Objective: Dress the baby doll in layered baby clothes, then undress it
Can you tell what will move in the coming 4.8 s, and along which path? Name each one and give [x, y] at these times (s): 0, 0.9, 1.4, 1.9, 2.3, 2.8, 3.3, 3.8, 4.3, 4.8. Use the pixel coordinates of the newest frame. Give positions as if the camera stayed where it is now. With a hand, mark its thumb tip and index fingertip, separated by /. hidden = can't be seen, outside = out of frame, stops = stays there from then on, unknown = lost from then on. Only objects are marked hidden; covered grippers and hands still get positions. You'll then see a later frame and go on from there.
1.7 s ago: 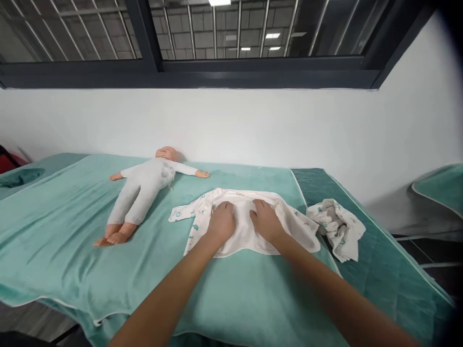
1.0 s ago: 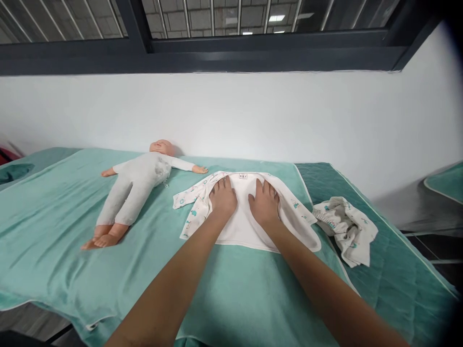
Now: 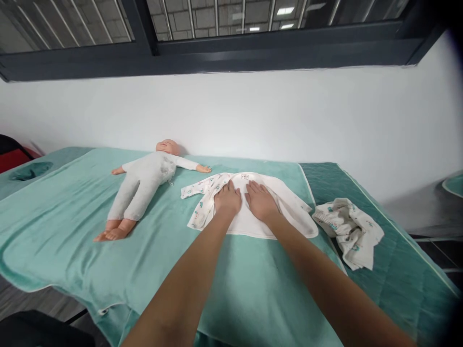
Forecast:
left hand: [238, 188]/[230, 180] [211, 222]/[213, 211] [206, 211]/[207, 211] [210, 215]/[213, 212] [188, 210]/[185, 204] [207, 214]/[213, 209] [190, 194]/[186, 185] [189, 197]/[192, 191] stops
right hand: [248, 193]/[248, 184] [239, 210]/[238, 198] [222, 192]/[221, 183] [233, 183]/[232, 180] [229, 181]/[229, 171] [219, 202]/[222, 190] [219, 223]/[220, 208] [262, 188]/[259, 183] [294, 197]/[300, 203] [283, 193]/[281, 181]

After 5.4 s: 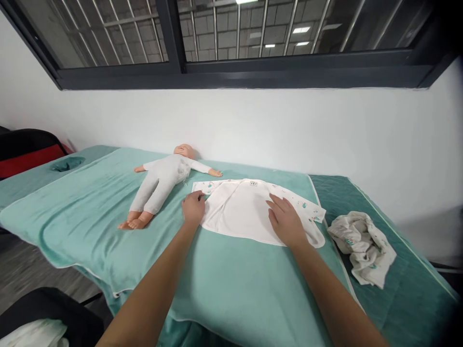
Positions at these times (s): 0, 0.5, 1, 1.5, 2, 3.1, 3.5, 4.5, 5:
white printed baby shirt: [253, 211] [256, 211] [263, 219] [263, 219] [263, 219] [235, 217] [238, 216] [242, 216] [243, 214]
baby doll with white cloth body: [169, 173] [169, 173] [169, 173] [173, 178] [245, 185] [259, 201] [270, 200] [275, 204] [274, 204]
left hand: [200, 199]/[204, 194] [197, 201]/[203, 195] [143, 185]/[140, 180] [159, 176]/[167, 186] [228, 188]/[237, 191] [230, 195]/[233, 195] [217, 186]/[218, 187] [217, 184]/[220, 187] [222, 188]/[223, 191]
right hand: [271, 211]/[264, 202] [249, 228]/[250, 215] [192, 171]/[195, 164] [179, 156]/[186, 157] [250, 156]/[259, 155] [217, 188]/[220, 183] [222, 183]/[228, 180] [232, 182]/[233, 177] [301, 199]/[297, 194]

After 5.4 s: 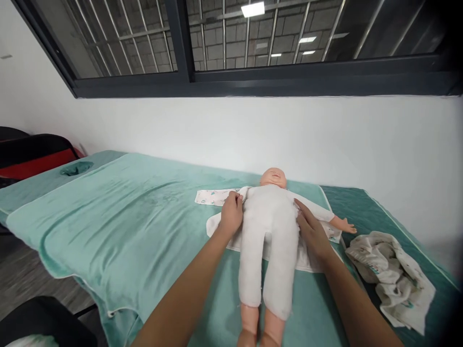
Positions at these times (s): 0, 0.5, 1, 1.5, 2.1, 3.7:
white printed baby shirt: [237, 227] [241, 213] [245, 212] [247, 212] [245, 216] [247, 204]
baby doll with white cloth body: [270, 215] [261, 215] [261, 216] [261, 215] [261, 216] [259, 209]
left hand: [239, 196]/[240, 201] [253, 186]/[254, 191] [239, 241]/[235, 227] [251, 246]/[260, 245] [209, 201]/[209, 190] [312, 209]/[315, 205]
right hand: [299, 213]/[295, 200] [284, 211]/[280, 199] [286, 212]/[282, 202] [286, 212]/[283, 201] [286, 212]/[283, 200] [351, 209]/[347, 209]

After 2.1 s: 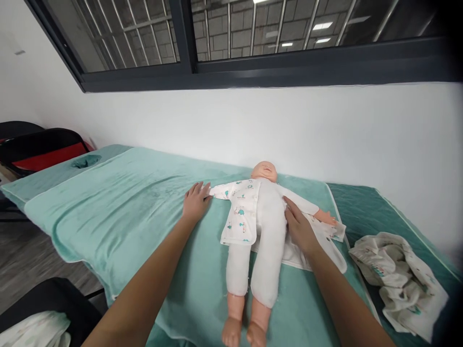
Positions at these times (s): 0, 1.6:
white printed baby shirt: [245, 211] [247, 199]
left hand: [208, 195]/[209, 184] [314, 205]/[318, 201]
right hand: [286, 208]/[283, 196] [356, 207]/[352, 207]

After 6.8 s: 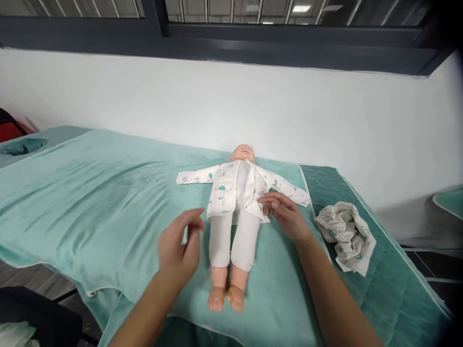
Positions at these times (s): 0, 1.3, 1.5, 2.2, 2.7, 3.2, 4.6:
white printed baby shirt: [234, 189] [236, 188] [237, 187] [238, 189] [239, 192] [239, 190] [265, 201]
left hand: [195, 225]/[202, 211] [213, 221]/[211, 205] [212, 220]/[212, 206] [209, 217]/[211, 212] [198, 216]/[200, 218] [212, 210]/[217, 203] [203, 206]/[206, 202]
right hand: [272, 202]/[265, 195] [244, 209]/[240, 191] [252, 213]/[240, 206] [256, 221]/[257, 203] [266, 230]/[267, 220] [260, 227]/[258, 212] [294, 243]/[284, 247]

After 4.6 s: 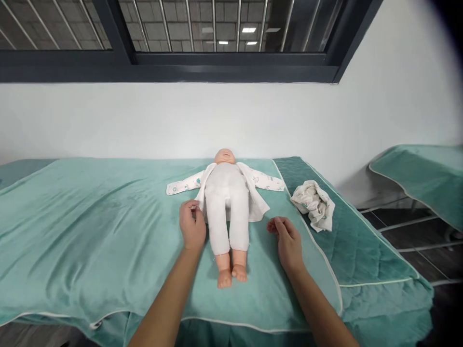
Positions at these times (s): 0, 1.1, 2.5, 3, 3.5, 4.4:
white printed baby shirt: [250, 193] [247, 178] [249, 180] stops
left hand: [198, 209]/[199, 204] [214, 189]/[207, 179] [184, 182]/[186, 181] [180, 183]/[181, 181] [188, 195]/[180, 188] [210, 213]/[208, 213]
right hand: [276, 219]/[271, 225] [244, 190]/[246, 179] [263, 185]/[259, 182] [274, 179]/[275, 174] [283, 191]/[292, 186] [252, 212]/[252, 196]

